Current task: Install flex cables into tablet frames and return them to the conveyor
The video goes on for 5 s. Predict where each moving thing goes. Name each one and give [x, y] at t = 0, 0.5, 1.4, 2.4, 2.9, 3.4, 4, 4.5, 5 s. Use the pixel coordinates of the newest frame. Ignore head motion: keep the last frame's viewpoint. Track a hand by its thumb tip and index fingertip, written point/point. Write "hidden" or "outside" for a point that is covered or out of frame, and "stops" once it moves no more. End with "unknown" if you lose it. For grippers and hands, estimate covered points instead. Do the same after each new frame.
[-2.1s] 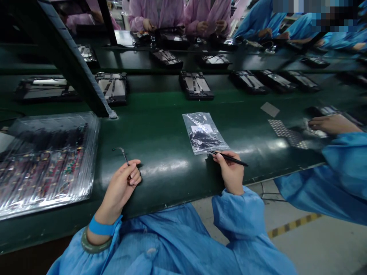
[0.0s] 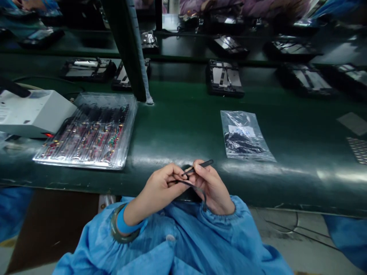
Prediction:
black tweezers: [198, 167] [195, 166] [195, 165] [193, 164] [194, 165] [195, 165] [245, 152] [245, 151] [299, 151]
thin black flex cable: [192, 185] [193, 182] [170, 154] [168, 154] [173, 155] [174, 156] [163, 91] [152, 108] [135, 136]
open tablet frame with silver interior: [225, 77] [225, 77] [225, 77] [225, 77] [225, 77] [225, 77] [225, 77] [213, 114] [198, 160]
left hand: [189, 186]/[183, 180] [192, 181]/[184, 177] [187, 170]/[181, 172] [183, 169]/[178, 172] [180, 171]/[179, 174] [183, 174]/[181, 173] [178, 92]/[179, 94] unknown
right hand: [194, 165]/[195, 169] [193, 163]/[191, 166] [190, 160]/[192, 163] [188, 160]/[190, 162] [188, 162]/[191, 164] [192, 162]/[194, 164] [242, 148]/[243, 153] [236, 147]/[236, 151] [293, 146]/[291, 150]

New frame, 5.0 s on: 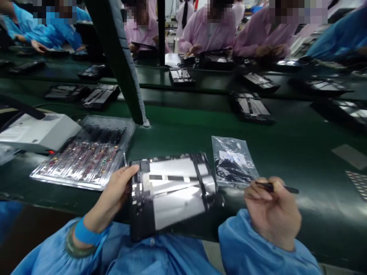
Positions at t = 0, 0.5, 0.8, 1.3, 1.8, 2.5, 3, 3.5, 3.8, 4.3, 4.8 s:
black tweezers: [275, 187] [188, 168] [188, 169] [177, 171] [148, 199] [151, 206] [211, 175] [170, 193] [169, 192] [172, 194] [174, 195]
thin black flex cable: [125, 159] [139, 171] [140, 172] [149, 182] [145, 191] [147, 193] [199, 185] [188, 183] [183, 182] [175, 181] [177, 176]
open tablet frame with silver interior: [172, 191] [161, 205] [161, 203] [165, 202] stops
left hand: [142, 164]/[136, 175] [132, 176]/[142, 173] [132, 177]/[146, 177] [147, 183]/[160, 202] [148, 189]/[147, 187] [145, 189]/[146, 193] [109, 166]/[110, 168] [155, 186]/[154, 183] [164, 187]/[168, 184] [161, 184]/[173, 180] [162, 184]/[174, 180]
right hand: [269, 181]/[270, 185] [178, 167]/[183, 168] [174, 170]/[179, 170] [167, 175]/[162, 172] [154, 188]/[149, 187] [152, 195]/[150, 200] [197, 173]/[193, 168] [180, 186]/[173, 179] [179, 184]/[173, 177] [189, 191]/[180, 184] [189, 187]/[183, 181]

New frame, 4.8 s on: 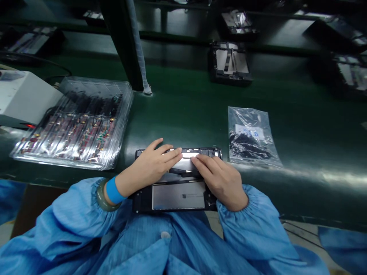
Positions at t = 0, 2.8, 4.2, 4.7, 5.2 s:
black tweezers: [183, 173] [225, 192] hidden hidden hidden
open tablet frame with silver interior: [178, 182] hidden [193, 173] hidden hidden
black foam pad: hidden [194, 183] [295, 194] hidden hidden
right hand: [201, 165]/[193, 159] [212, 196]/[196, 175] [247, 180]/[226, 178] unknown

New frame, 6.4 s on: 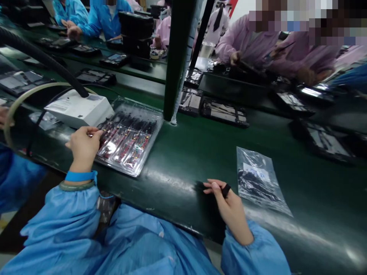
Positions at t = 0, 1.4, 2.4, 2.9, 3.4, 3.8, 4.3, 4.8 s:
black tweezers: [225, 190] [187, 173] [187, 196] [185, 193] [182, 190] [302, 237] [290, 225] [288, 224]
thin black flex cable: [93, 134] [177, 167] [188, 162] [178, 163] [165, 160] [162, 162] [164, 161] [166, 162]
flex cable with pale backing: hidden [174, 150] [184, 147] stops
left hand: [101, 132]/[97, 132] [178, 159]/[176, 162] [184, 179]/[187, 181] [177, 175]/[178, 176] [170, 174]/[171, 176] [173, 173]/[173, 172] stops
right hand: [213, 183]/[208, 182] [172, 172]/[173, 162] [187, 180]/[184, 174] unknown

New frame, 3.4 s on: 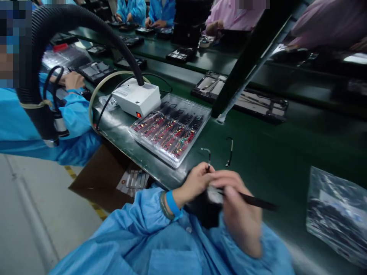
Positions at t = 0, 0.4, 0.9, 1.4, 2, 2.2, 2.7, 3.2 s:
black tweezers: [249, 199] outside outside outside outside outside [335, 253] [280, 226]
thin black flex cable: [209, 158] [208, 160] [212, 159] [214, 160] [215, 160] [215, 160] [263, 204] [254, 200]
left hand: [213, 174]/[214, 176] [221, 175]/[219, 172] [222, 175]/[221, 172] [224, 176]/[223, 174] [224, 176]/[224, 174] [223, 175]/[223, 173] [287, 248]/[276, 229] [274, 235]/[260, 230]
right hand: [226, 186]/[214, 189] outside outside outside outside outside [322, 245]/[313, 241] [284, 222]/[274, 222]

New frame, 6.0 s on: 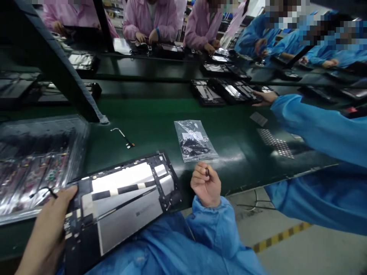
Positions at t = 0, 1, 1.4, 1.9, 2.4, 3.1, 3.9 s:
black tweezers: [206, 172] [150, 160] [129, 182] [117, 219] [150, 182] [140, 189] [142, 192]
thin black flex cable: hidden [84, 186] [115, 193] [110, 196] hidden hidden [142, 172]
right hand: [208, 166]/[207, 167] [140, 161]/[145, 163] [116, 182]/[114, 184] [116, 201]/[116, 208] [151, 172]/[143, 168] [148, 177]/[140, 173] [155, 179]/[148, 176]

